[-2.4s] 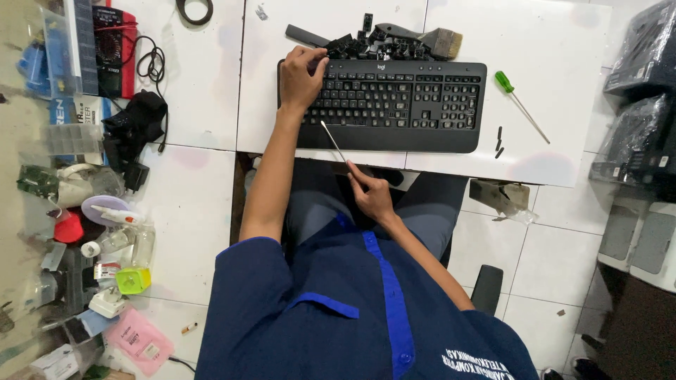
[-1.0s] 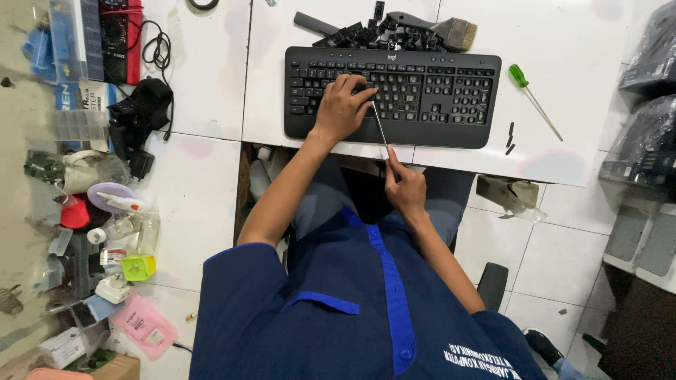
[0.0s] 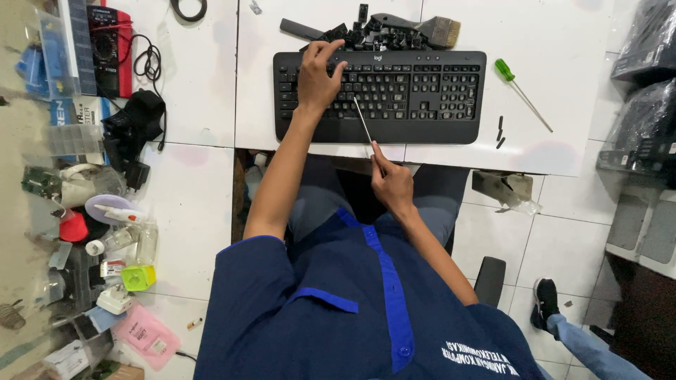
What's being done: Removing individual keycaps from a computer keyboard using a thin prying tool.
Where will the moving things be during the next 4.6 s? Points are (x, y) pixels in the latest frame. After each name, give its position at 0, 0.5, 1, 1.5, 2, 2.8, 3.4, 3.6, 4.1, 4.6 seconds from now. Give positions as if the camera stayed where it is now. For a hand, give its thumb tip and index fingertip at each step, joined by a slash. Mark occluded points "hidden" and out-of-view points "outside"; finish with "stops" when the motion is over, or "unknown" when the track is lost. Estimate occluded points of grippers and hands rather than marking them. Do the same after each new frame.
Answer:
thin metal prying screwdriver: (368, 131) (371, 130) (370, 128) (370, 129) (368, 132) (364, 134) (360, 132) (362, 133) (361, 132) (353, 134)
left hand: (346, 62)/(343, 40) (355, 93)/(358, 83) (358, 92)/(361, 80) (362, 73)/(360, 62) (353, 80)/(354, 70) (344, 63)/(342, 48) (342, 95)/(344, 83) (339, 100)/(343, 86) (344, 98)/(344, 87) (330, 57)/(325, 37)

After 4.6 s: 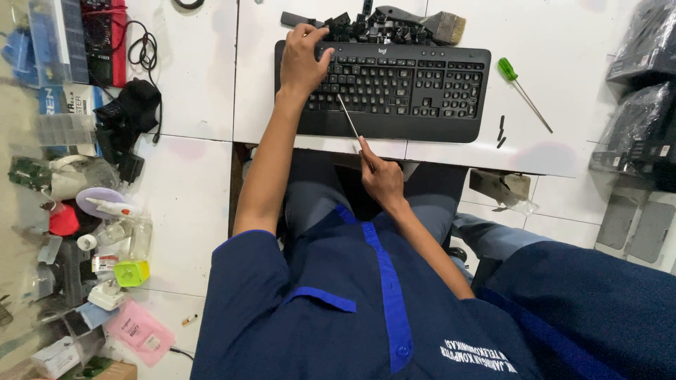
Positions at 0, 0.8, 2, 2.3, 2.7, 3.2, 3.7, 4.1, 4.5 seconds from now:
thin metal prying screwdriver: (354, 128) (354, 129) (345, 127) (343, 128) (352, 132) (353, 128) (340, 124) stops
left hand: (332, 49)/(327, 28) (335, 83)/(339, 72) (327, 96)/(327, 82) (323, 90)/(329, 84) (334, 56)/(334, 48) (324, 55)/(325, 43) (317, 95)/(321, 79) (317, 92)/(322, 78) (327, 89)/(316, 78)
right hand: (362, 157)/(359, 138) (359, 157)/(359, 140) (355, 154)/(352, 135) (352, 155)/(349, 137) (359, 160)/(358, 143) (363, 156)/(360, 137) (351, 150)/(345, 132) (346, 155)/(341, 133) (346, 154)/(343, 134)

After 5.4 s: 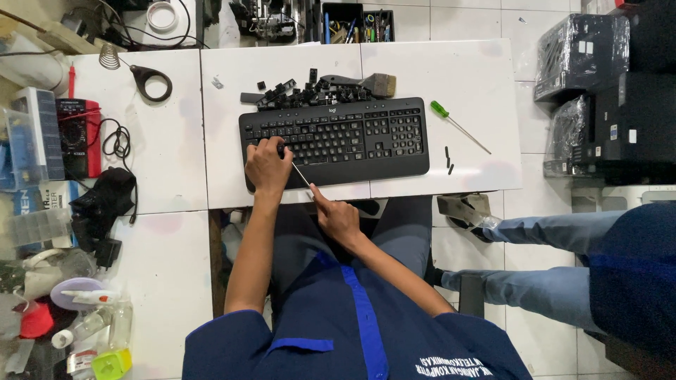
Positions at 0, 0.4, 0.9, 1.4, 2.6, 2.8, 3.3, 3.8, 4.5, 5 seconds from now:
thin metal prying screwdriver: (306, 182) (305, 182) (312, 178) (320, 178) (323, 170) (326, 170) (326, 169) (325, 172) (320, 168) (318, 169)
small black keycap: hidden hidden hidden hidden hidden hidden (309, 137) (306, 133) (293, 56) (293, 56)
left hand: (286, 151)/(282, 144) (280, 150)/(280, 146) (282, 152)/(285, 144) (282, 153)/(283, 145) (302, 148)/(302, 136) (309, 147)/(311, 136) (308, 141)/(312, 134) (309, 132)/(310, 125) (299, 136)/(299, 126) (299, 142)/(303, 130)
right hand: (317, 204)/(309, 185) (318, 205)/(309, 185) (325, 204)/(319, 187) (332, 202)/(326, 185) (333, 197)/(329, 180) (336, 196)/(331, 180) (334, 194)/(331, 177) (333, 199)/(330, 184) (333, 196)/(328, 176) (326, 195)/(325, 179)

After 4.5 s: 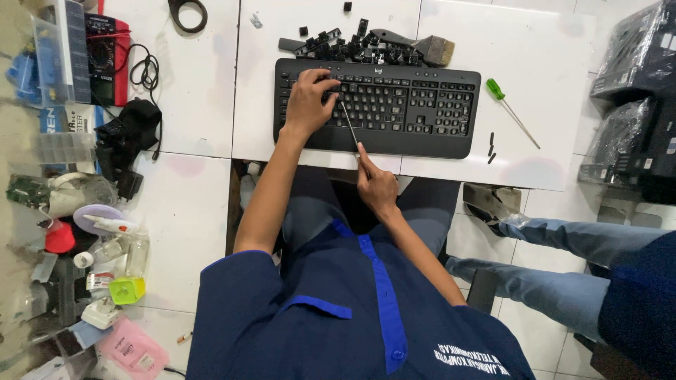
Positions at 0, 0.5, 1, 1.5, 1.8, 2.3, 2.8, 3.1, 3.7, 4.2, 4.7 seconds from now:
left hand: (337, 95)/(338, 84) (335, 100)/(342, 89) (328, 76)/(326, 61) (327, 70)/(325, 60) (326, 102)/(332, 91) (331, 101)/(334, 90) (322, 60)/(322, 50) (324, 68)/(322, 59) (327, 93)/(327, 90) (322, 99)/(324, 90) (329, 58)/(318, 35)
right hand: (361, 165)/(360, 143) (354, 163)/(355, 145) (360, 172)/(360, 155) (361, 169)/(359, 151) (360, 167)/(356, 147) (354, 165)/(355, 147) (353, 166)/(351, 147) (353, 164)/(350, 143) (347, 163)/(346, 143) (354, 171)/(352, 153) (354, 169)/(353, 150)

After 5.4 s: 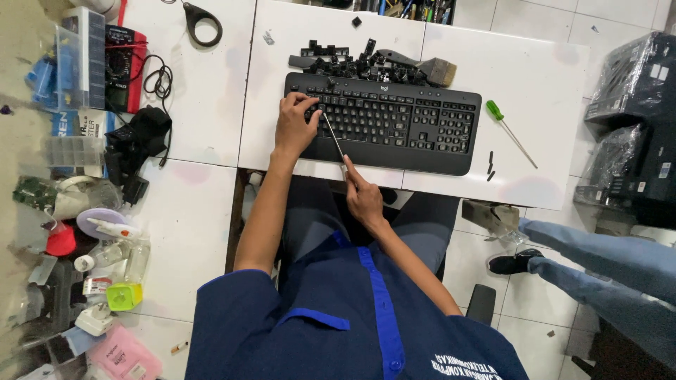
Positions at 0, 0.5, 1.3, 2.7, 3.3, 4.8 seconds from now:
thin metal prying screwdriver: (338, 146) (338, 147) (340, 150) (332, 153) (332, 154) (326, 153)
left hand: (319, 112)/(318, 101) (327, 110)/(322, 101) (329, 73)/(331, 67) (307, 125)/(313, 113) (312, 121)/(315, 111) (306, 122)/(310, 112)
right hand: (349, 178)/(345, 156) (348, 178)/(344, 155) (351, 181)/(349, 159) (348, 185)/(340, 163) (346, 188)/(339, 166) (338, 185)/(331, 161)

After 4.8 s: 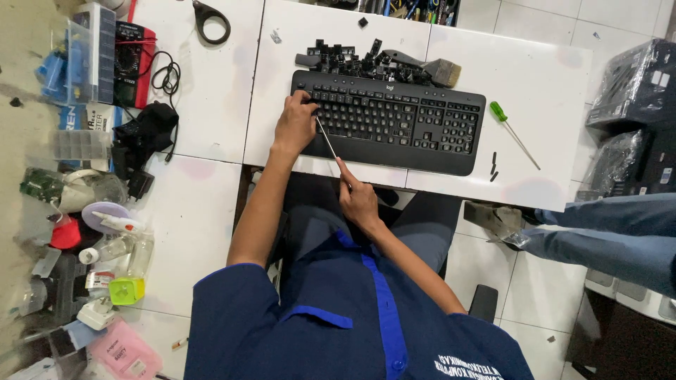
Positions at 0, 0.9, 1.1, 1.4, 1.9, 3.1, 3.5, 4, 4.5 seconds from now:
thin metal prying screwdriver: (332, 149) (334, 150) (332, 152) (333, 150) (329, 150) (330, 151) (333, 153) (330, 154) (327, 162)
left hand: (311, 119)/(316, 109) (310, 117)/(313, 110) (311, 115)/(315, 108) (309, 116)/(316, 108) (309, 115)/(314, 107) (313, 81)/(317, 74) (298, 134)/(298, 115) (303, 135)/(301, 122) (305, 127)/(304, 122)

